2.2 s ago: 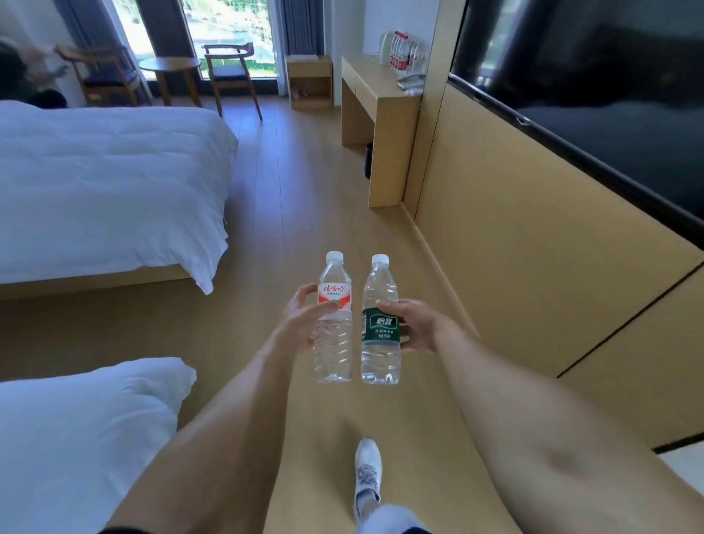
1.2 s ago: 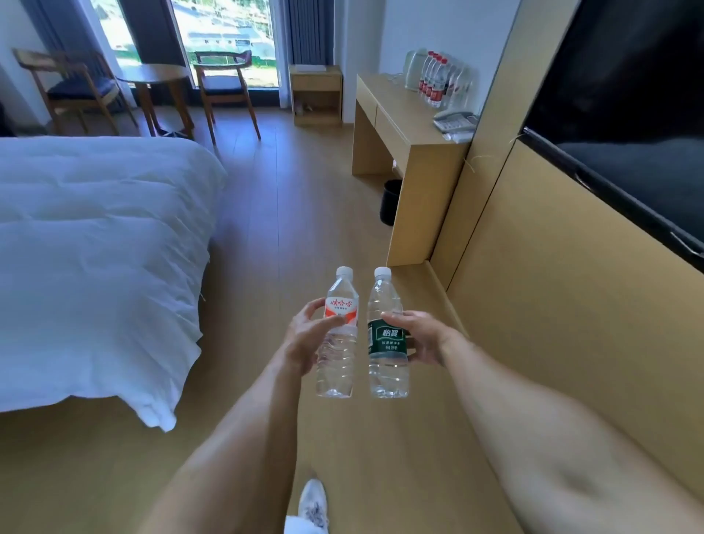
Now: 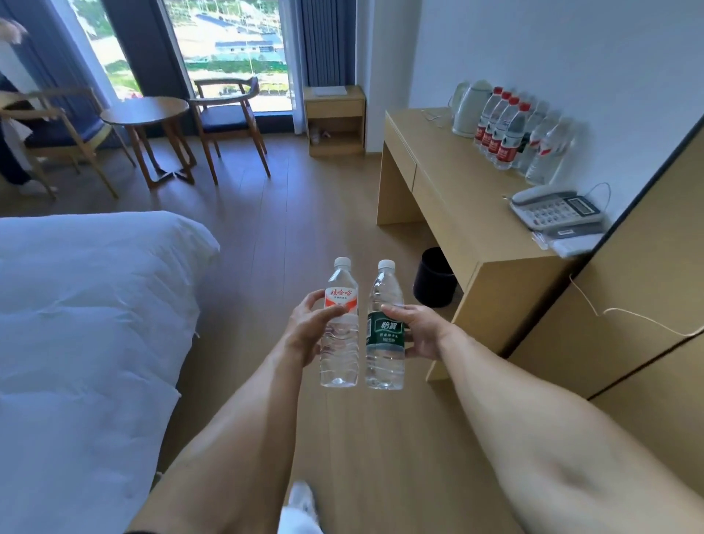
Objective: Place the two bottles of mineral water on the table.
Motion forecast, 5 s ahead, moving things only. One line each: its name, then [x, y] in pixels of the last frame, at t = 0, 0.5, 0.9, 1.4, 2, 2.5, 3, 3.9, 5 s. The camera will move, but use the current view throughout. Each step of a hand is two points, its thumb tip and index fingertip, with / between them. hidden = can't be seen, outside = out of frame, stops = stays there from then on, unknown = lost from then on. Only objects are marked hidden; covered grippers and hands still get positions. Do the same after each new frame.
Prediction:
water bottle with red and white label and white cap: [340, 324] [345, 221] [353, 172] [387, 125] [455, 118] [491, 129] [496, 135] [497, 121] [511, 120]
water bottle with green label: [385, 327] [372, 223] [375, 170] [406, 131] [469, 125] [500, 129] [503, 137] [502, 126] [519, 121]
left hand: [350, 308]/[335, 292] [351, 212]/[346, 204] [359, 166]/[357, 158] [392, 123]/[392, 118] [458, 123]/[466, 129] [486, 145]/[501, 137] [488, 151]/[506, 140] [517, 124]/[530, 117] [531, 121]/[546, 116]
right hand: [378, 311]/[379, 313] [368, 218]/[374, 225] [374, 172]/[382, 176] [407, 134]/[415, 138] [472, 137]/[489, 141] [497, 152]/[520, 148] [497, 159]/[528, 156] [505, 145]/[528, 140] [527, 139]/[548, 132]

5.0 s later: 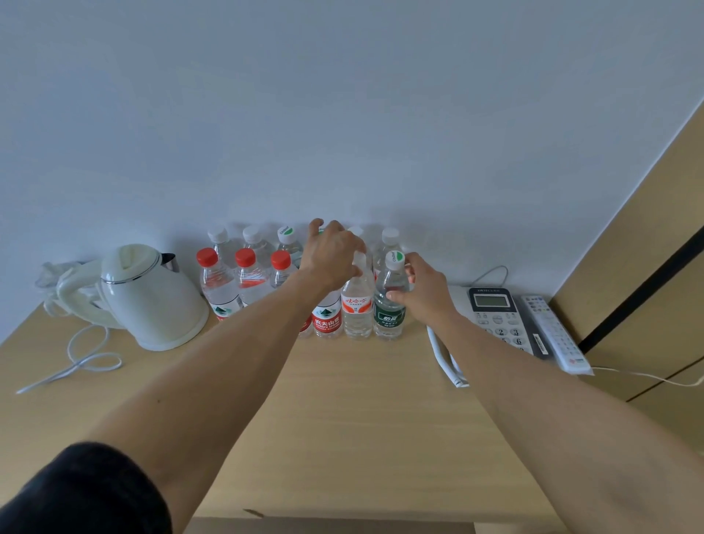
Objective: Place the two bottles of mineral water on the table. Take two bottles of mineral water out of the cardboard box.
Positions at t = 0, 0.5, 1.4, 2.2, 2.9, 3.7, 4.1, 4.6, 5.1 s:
water bottle with green label: [391, 297] [390, 296] [393, 281] hidden hidden hidden hidden hidden hidden
left hand: [361, 270]/[362, 246] [367, 270]/[362, 242] [534, 277]/[528, 252] outside unknown
right hand: [387, 295]/[398, 266] [389, 294]/[400, 264] [579, 316]/[589, 301] unknown

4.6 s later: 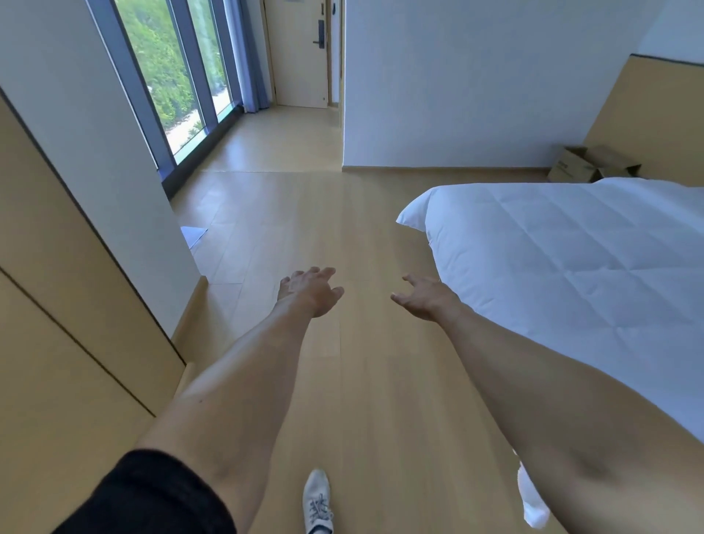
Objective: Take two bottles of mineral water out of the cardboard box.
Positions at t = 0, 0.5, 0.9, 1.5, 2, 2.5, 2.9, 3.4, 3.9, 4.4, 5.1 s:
left hand: [339, 286]/[331, 268] [334, 210]/[330, 202] [341, 174]/[337, 167] [347, 144]/[343, 141] [342, 117]/[341, 115] [344, 106]/[343, 104] [356, 95]/[355, 94] [387, 94]/[388, 93] [413, 90]/[417, 90] [445, 92]/[450, 92] [490, 94]/[495, 94]
right hand: [393, 292]/[404, 276] [368, 207]/[380, 200] [365, 176]/[375, 172] [367, 147]/[374, 146] [355, 119]/[363, 117] [354, 111]/[362, 110] [364, 99]/[371, 98] [391, 99]/[400, 99] [416, 97]/[427, 98] [447, 101]/[457, 104] [495, 99]/[505, 102]

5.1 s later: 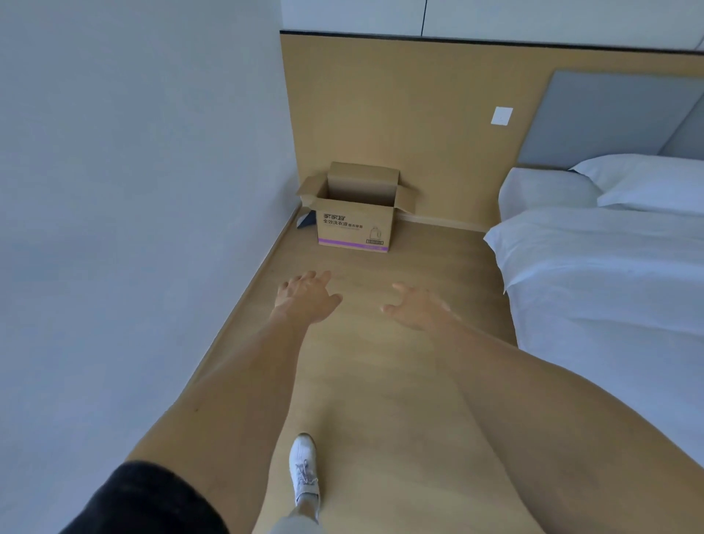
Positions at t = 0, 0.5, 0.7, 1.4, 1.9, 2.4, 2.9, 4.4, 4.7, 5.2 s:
Ganten water bottle with blue cap: hidden [354, 207] [354, 207] [354, 207] [354, 207] [354, 207] [354, 207] [351, 219] [352, 213] [357, 178]
Ganten water bottle with blue cap: hidden [365, 209] [365, 209] [365, 209] [365, 209] [365, 209] [365, 209] [361, 221] [362, 216] [369, 182]
left hand: [337, 294]/[329, 275] [315, 198]/[317, 192] [322, 184]/[323, 177] [330, 142]/[330, 139] [344, 140]/[343, 138] [347, 159]/[346, 159] [352, 203]/[350, 200] [352, 222]/[348, 217] [354, 215]/[349, 212] [362, 175]/[360, 179]
right hand: [380, 305]/[394, 283] [349, 203]/[363, 195] [350, 187]/[364, 179] [358, 147]/[366, 146] [366, 142]/[374, 144] [360, 161]/[370, 164] [361, 204]/[371, 205] [358, 223]/[365, 219] [359, 217]/[365, 216] [369, 177]/[370, 180]

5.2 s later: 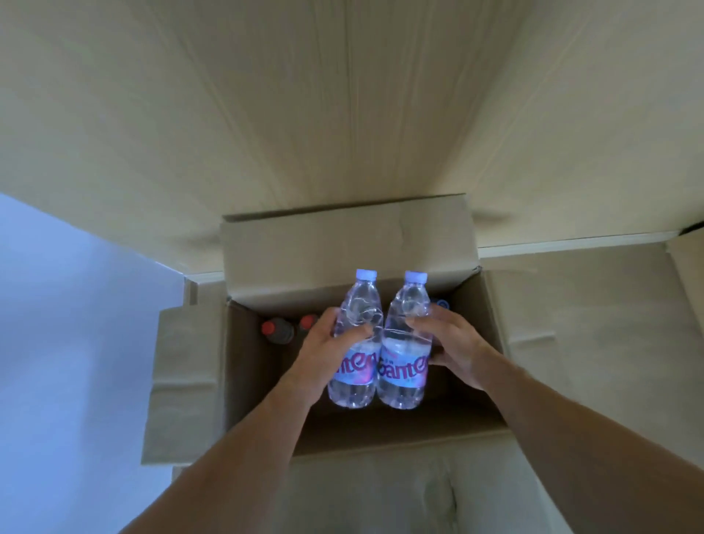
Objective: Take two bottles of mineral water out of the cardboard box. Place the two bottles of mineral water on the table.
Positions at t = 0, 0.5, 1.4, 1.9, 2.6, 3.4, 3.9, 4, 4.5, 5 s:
Ganten water bottle with blue cap: [356, 342] [446, 188] hidden hidden hidden hidden hidden hidden hidden hidden
Ganten water bottle with blue cap: [406, 344] [530, 220] hidden hidden hidden hidden hidden hidden hidden hidden
left hand: [372, 331]/[363, 319] [476, 140]/[450, 160] unknown
right hand: [404, 325]/[400, 317] [529, 194]/[498, 190] unknown

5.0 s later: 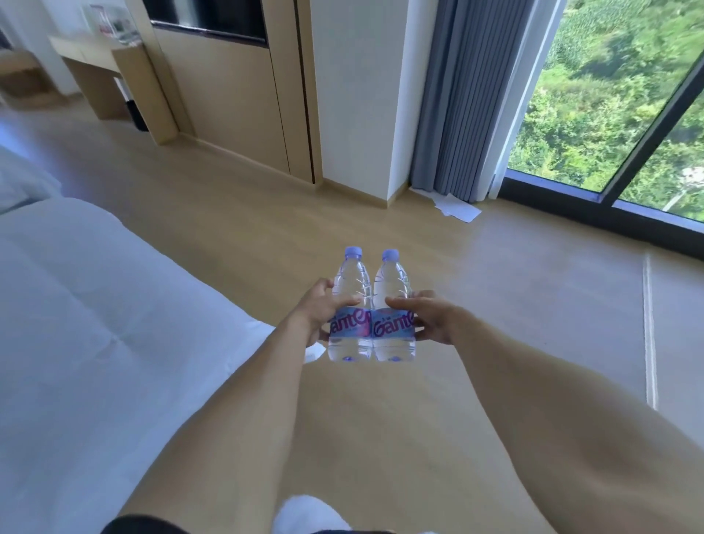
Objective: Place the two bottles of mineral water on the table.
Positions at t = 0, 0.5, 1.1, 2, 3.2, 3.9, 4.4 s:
Ganten water bottle with blue cap: [351, 306] [322, 218] [283, 157] [222, 125] [129, 95] [98, 84] [71, 76]
Ganten water bottle with blue cap: [393, 308] [353, 216] [308, 156] [240, 121] [144, 90] [113, 82] [84, 71]
left hand: [363, 297]/[348, 290] [331, 209]/[318, 208] [290, 149]/[277, 150] [226, 118]/[217, 122] [131, 90]/[126, 94] [99, 79]/[95, 84] [72, 71]/[70, 75]
right hand: [383, 304]/[389, 306] [346, 214]/[353, 216] [301, 154]/[307, 158] [235, 118]/[236, 123] [140, 89]/[143, 91] [108, 80]/[112, 85] [81, 70]/[84, 72]

